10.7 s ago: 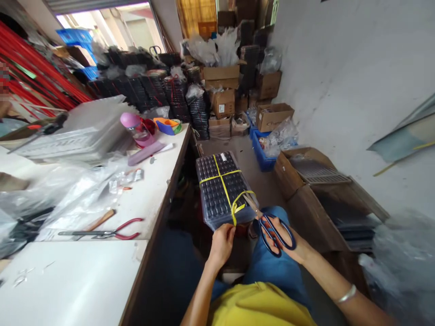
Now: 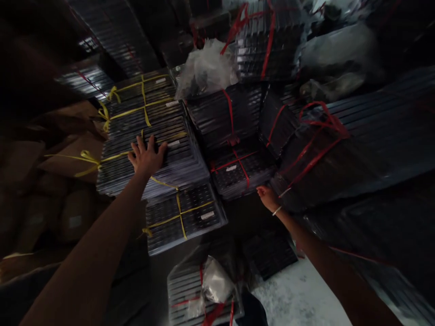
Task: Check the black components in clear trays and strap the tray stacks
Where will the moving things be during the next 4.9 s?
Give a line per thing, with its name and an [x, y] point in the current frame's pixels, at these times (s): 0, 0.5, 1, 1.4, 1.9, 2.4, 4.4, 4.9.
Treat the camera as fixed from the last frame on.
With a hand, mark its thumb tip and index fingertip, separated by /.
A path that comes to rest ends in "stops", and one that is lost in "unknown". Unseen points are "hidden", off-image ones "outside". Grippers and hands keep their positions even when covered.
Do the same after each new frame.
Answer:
red-strapped tray stack with white label: [239, 168] [239, 168] [239, 168] [239, 168] [239, 169] [239, 173] hidden [258, 249]
right hand: [254, 192]/[256, 189] [243, 175]/[247, 171] [246, 175]/[234, 171] [246, 175]/[234, 172] [243, 167]/[240, 158] [236, 164]/[239, 163] unknown

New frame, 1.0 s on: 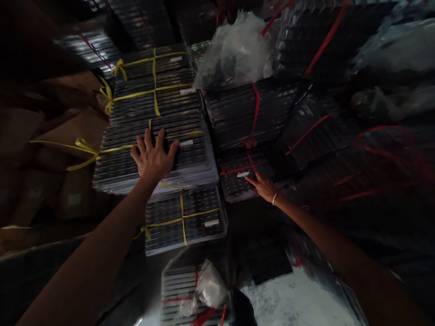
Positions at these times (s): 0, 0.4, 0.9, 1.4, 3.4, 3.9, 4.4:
red-strapped tray stack with white label: [247, 171] [247, 171] [247, 172] [248, 176] hidden [264, 270] [264, 270]
right hand: [259, 184]/[245, 177] [258, 184]/[246, 178] [256, 175]/[255, 163] [249, 169]/[252, 169] unknown

